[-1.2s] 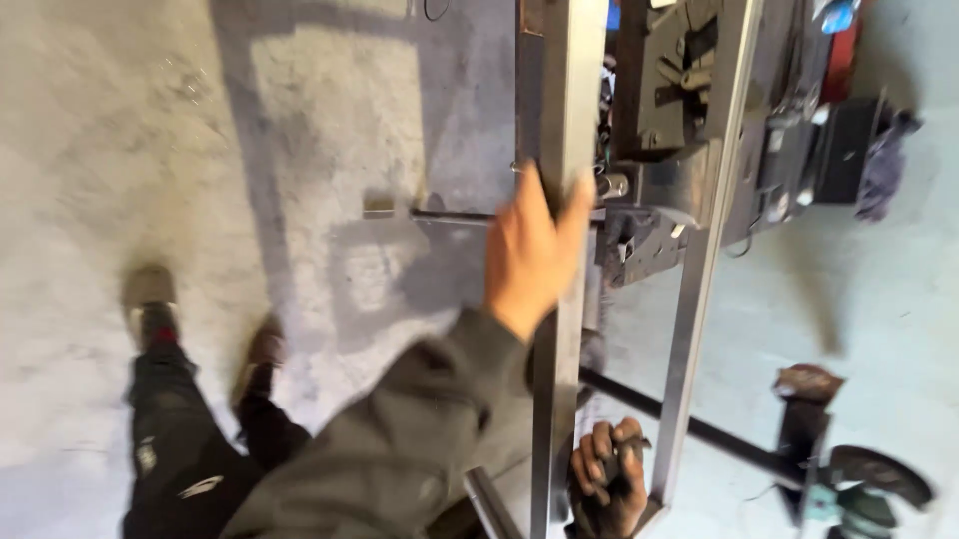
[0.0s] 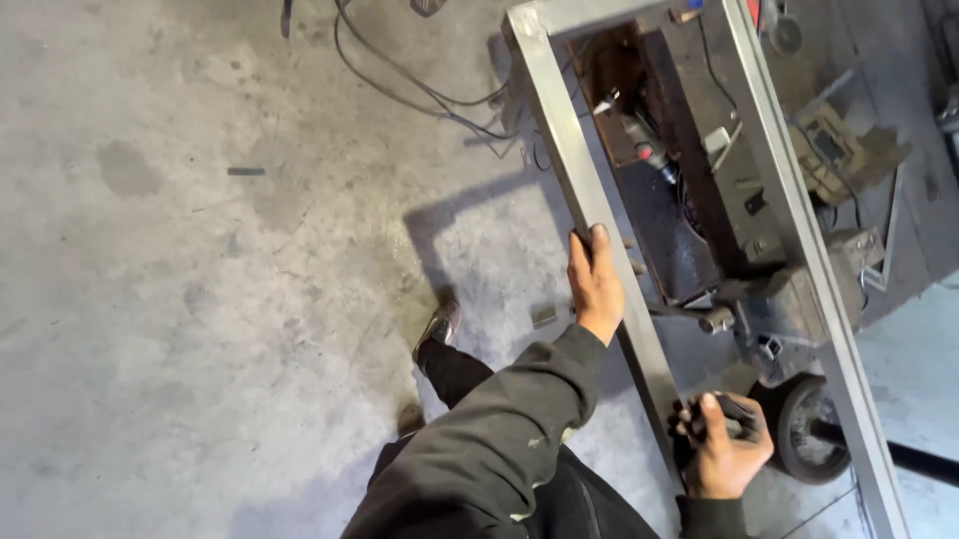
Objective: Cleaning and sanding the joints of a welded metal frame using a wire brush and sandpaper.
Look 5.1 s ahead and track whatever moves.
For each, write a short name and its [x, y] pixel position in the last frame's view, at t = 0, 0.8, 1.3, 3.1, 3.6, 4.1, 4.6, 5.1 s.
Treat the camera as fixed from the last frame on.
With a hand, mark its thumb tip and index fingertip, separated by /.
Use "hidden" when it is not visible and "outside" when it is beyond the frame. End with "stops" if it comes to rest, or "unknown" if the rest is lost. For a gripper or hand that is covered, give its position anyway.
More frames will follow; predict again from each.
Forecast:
welded square-tube metal frame: [719, 284] [738, 315] [726, 295] [706, 327] [684, 331] [680, 342] [703, 378] [751, 394]
left hand: [596, 231]/[606, 236] [560, 211]/[591, 268] [509, 143]/[588, 165] [612, 277]/[626, 254] [642, 330]/[649, 292] [741, 439]/[745, 421] [759, 451]/[719, 438] [738, 226]/[751, 214]
right hand: [711, 401]/[718, 404] [679, 325]/[686, 336] [694, 337]/[702, 346] [692, 460]/[696, 458] [678, 465]/[676, 452] [676, 466]/[675, 453] [668, 467]/[670, 459] [667, 466]/[665, 455]

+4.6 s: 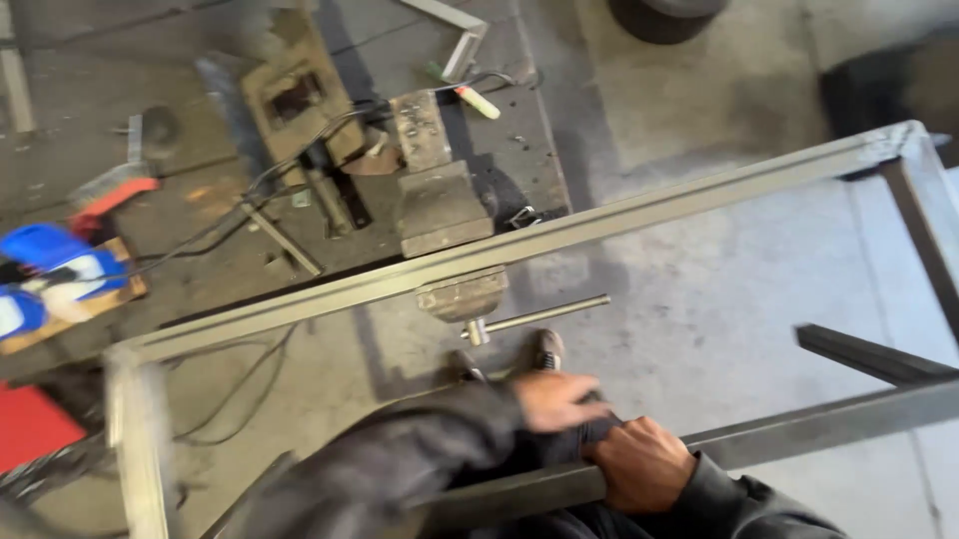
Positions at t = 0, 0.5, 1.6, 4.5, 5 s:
welded square-tube metal frame: [539, 359] [561, 340] [526, 375] [441, 457] [446, 440]
left hand: [609, 408]/[596, 397] [376, 307]/[365, 282] [322, 317]/[281, 295] outside outside
right hand: [605, 481]/[601, 464] [608, 466]/[602, 445] [625, 487]/[606, 461] unknown

